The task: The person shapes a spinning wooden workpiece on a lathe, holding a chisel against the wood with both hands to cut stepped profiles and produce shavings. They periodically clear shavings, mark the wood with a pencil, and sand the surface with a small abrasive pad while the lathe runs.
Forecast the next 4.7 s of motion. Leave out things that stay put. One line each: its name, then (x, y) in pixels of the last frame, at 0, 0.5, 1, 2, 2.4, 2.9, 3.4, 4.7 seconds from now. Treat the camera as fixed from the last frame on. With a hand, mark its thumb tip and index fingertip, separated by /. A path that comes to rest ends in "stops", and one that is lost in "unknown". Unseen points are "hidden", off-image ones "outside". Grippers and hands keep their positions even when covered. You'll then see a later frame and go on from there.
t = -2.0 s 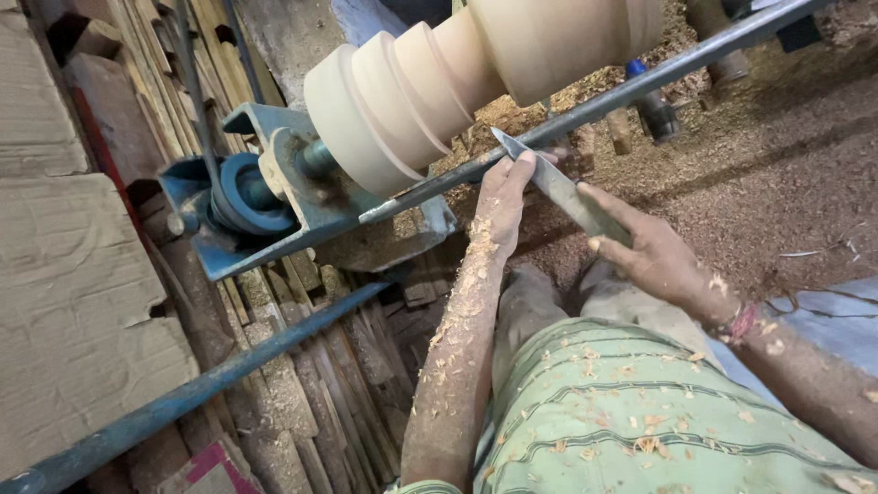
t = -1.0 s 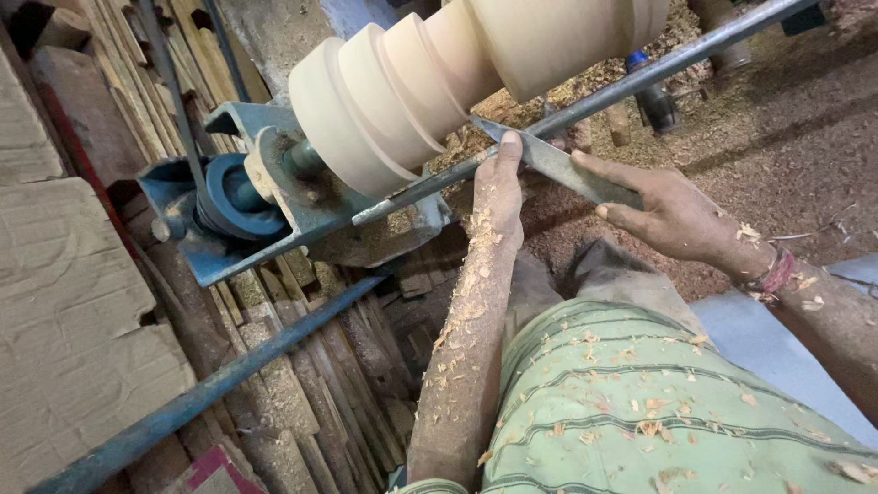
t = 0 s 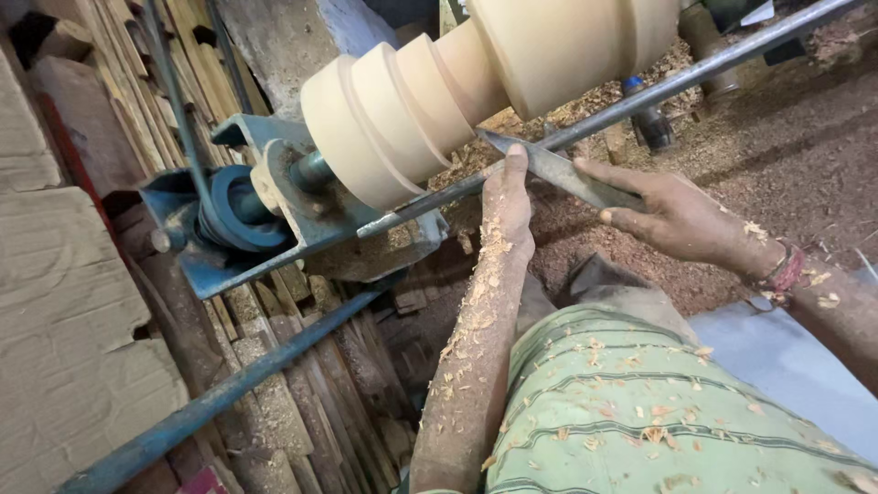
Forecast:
pointed steel chisel: (558, 170) (561, 198) (550, 188) (563, 172) (562, 170) (564, 168) (557, 180) (553, 176)
left hand: (516, 151)/(540, 155) (531, 170)/(552, 172) (511, 159)/(543, 166) (518, 153)/(539, 160) (515, 153)/(532, 157) (516, 150)/(535, 153) (524, 159)/(554, 165) (519, 153)/(548, 158)
right hand: (600, 219)/(575, 162) (604, 254)/(587, 195) (594, 245)/(576, 183) (610, 221)/(578, 163) (607, 216)/(578, 154) (606, 217)/(579, 154) (597, 231)/(575, 170) (604, 232)/(587, 180)

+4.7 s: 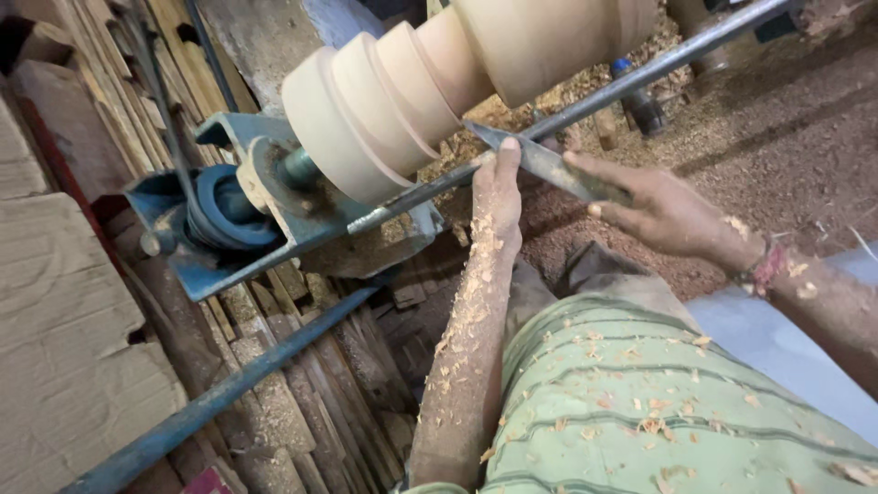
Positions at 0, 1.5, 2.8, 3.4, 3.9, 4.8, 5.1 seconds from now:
pointed steel chisel: (546, 165) (546, 159) (543, 161) (538, 178) (541, 159) (596, 182) (579, 89)
left hand: (510, 143)/(541, 146) (506, 137)/(533, 141) (509, 134)/(537, 140) (499, 143)/(529, 147) (515, 125)/(547, 130) (517, 286)/(519, 294) (492, 287)/(492, 294)
right hand: (599, 220)/(580, 167) (588, 209)/(564, 150) (586, 212)/(570, 156) (568, 227)/(553, 162) (585, 212)/(569, 150) (602, 210)/(617, 197) (567, 87)/(581, 67)

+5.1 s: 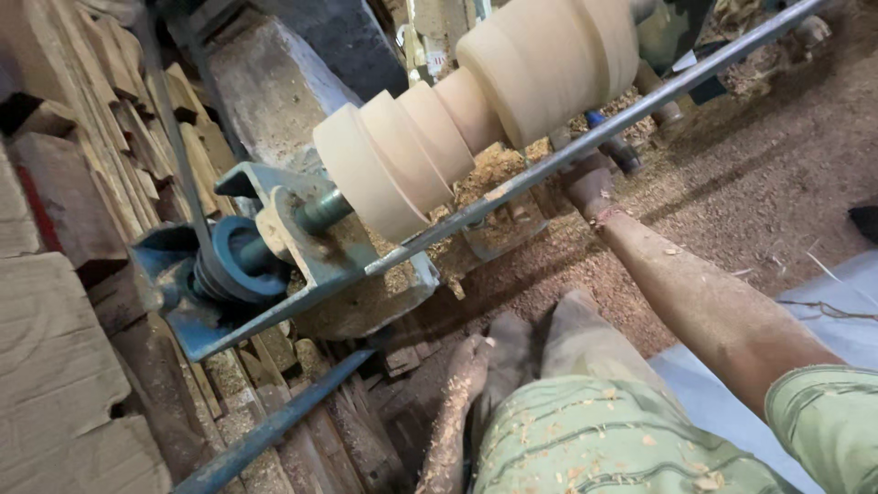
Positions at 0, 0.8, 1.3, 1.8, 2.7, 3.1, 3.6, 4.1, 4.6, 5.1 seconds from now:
pointed steel chisel: (562, 141) (566, 141) (578, 171) stops
wide flat chisel with blue collar: (608, 140) (608, 140) (594, 120) (661, 302) (540, 243) (537, 247) (544, 243) (552, 238) (554, 238) (539, 243)
left hand: (491, 340)/(491, 348) (497, 346)/(493, 353) (490, 349)/(489, 360) (543, 295)/(535, 305) (512, 183)/(536, 192) (514, 185)/(537, 193) (520, 184)/(546, 194) (533, 184)/(551, 195) (535, 186)/(553, 185) (526, 187)/(548, 197)
right hand: (546, 145)/(555, 128) (552, 145)/(547, 133) (572, 131)/(577, 114) (684, 352)/(687, 307) (553, 323)/(562, 251) (552, 326)/(560, 250) (567, 324)/(571, 253) (587, 326)/(582, 256) (592, 324)/(586, 254) (563, 326)/(572, 255)

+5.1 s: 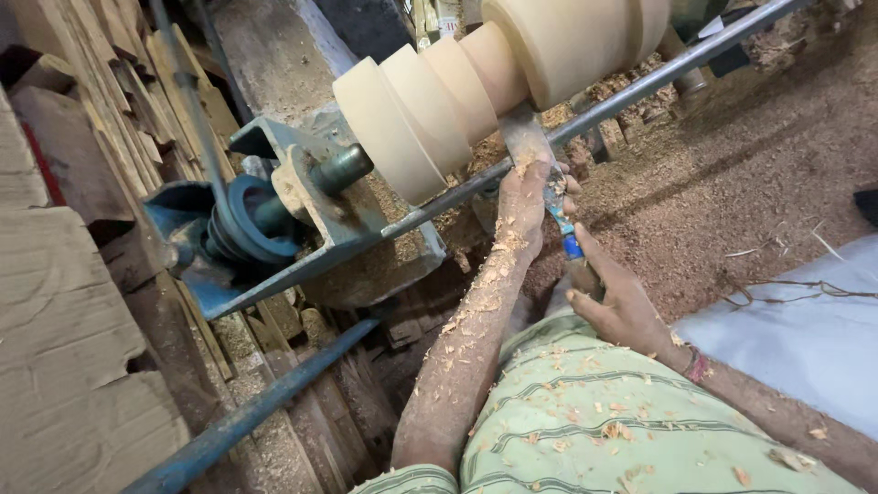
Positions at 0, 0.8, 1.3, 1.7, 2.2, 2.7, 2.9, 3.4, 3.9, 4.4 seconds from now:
wide flat chisel with blue collar: (556, 210) (567, 206) (564, 209) (555, 215) (548, 221) (561, 210) (558, 214) (551, 220) (543, 229) (557, 219)
left hand: (540, 157)/(561, 169) (546, 152)/(563, 159) (546, 154)/(557, 154) (538, 159)/(554, 166) (532, 160)/(549, 172) (536, 155)/(548, 152) (536, 157)/(545, 153) (532, 162)/(540, 154) (525, 162)/(543, 176) (530, 158)/(547, 164)
right hand: (572, 297)/(584, 227) (589, 284)/(593, 218) (591, 292)/(589, 223) (572, 297)/(580, 227) (560, 300)/(571, 231) (581, 287)/(584, 222) (586, 295)/(587, 225) (572, 301)/(575, 232) (557, 308)/(567, 238) (576, 294)/(581, 225)

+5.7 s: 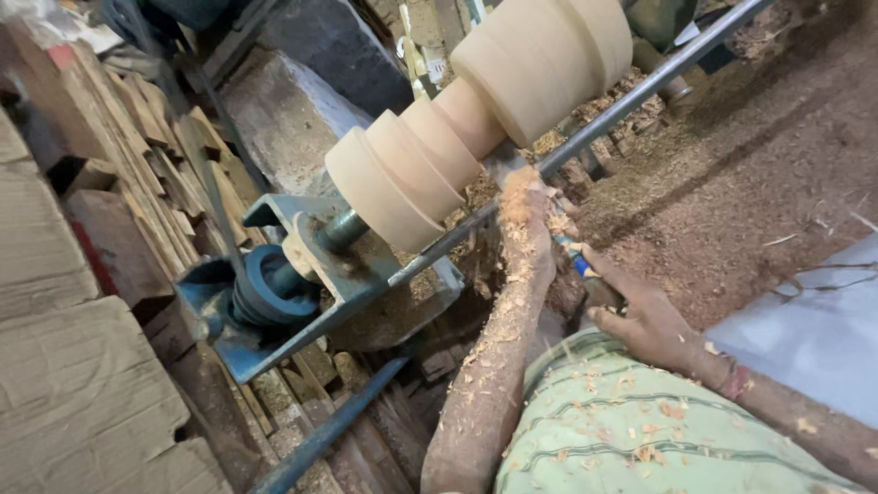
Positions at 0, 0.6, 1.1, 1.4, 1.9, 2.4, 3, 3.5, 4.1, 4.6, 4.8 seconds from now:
wide flat chisel with blue collar: (560, 237) (559, 244) (556, 251) (557, 252) (560, 253) (564, 250) (570, 251) (576, 253) (554, 244) (598, 291) (595, 298)
left hand: (533, 183)/(549, 186) (531, 188)/(552, 198) (524, 197)/(544, 206) (526, 194)/(545, 203) (532, 197)/(552, 203) (536, 193)/(550, 198) (541, 194)/(560, 204) (546, 198)/(559, 201) (532, 192)/(541, 190) (563, 257)/(576, 252) (562, 264)/(575, 262)
right hand: (595, 311)/(591, 247) (591, 321)/(586, 252) (589, 330)/(581, 258) (586, 328)/(579, 255) (590, 331)/(586, 262) (598, 330)/(592, 260) (602, 325)/(595, 259) (608, 326)/(604, 259) (585, 322)/(580, 253) (642, 355)/(619, 298) (643, 363)/(618, 306)

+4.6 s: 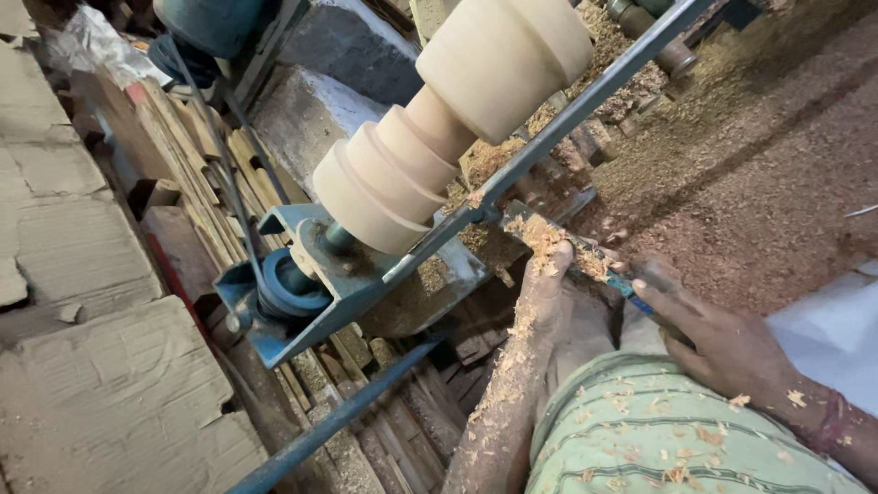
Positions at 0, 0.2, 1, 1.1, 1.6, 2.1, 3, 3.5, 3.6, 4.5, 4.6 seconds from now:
wide flat chisel with blue collar: (610, 279) (609, 285) (572, 264) (573, 265) (549, 241) (550, 239) (552, 241) (540, 227) (545, 227) (565, 233) (569, 232)
left hand: (566, 246)/(583, 239) (566, 253)/(583, 250) (510, 225)/(547, 212) (522, 221)/(543, 217) (515, 203)/(532, 205) (512, 200)/(539, 212) (515, 191)/(542, 196) (513, 183)/(536, 187) (515, 183)/(537, 187) (532, 185)/(558, 191) (536, 184)/(562, 191)
right hand: (663, 343)/(638, 284) (666, 352)/(639, 292) (623, 336)/(591, 286) (629, 312)/(585, 294) (586, 318)/(580, 246) (585, 310)/(575, 241) (584, 316)/(576, 243) (579, 305)/(571, 235) (580, 305)/(572, 234) (596, 307)/(585, 240) (604, 308)/(597, 240)

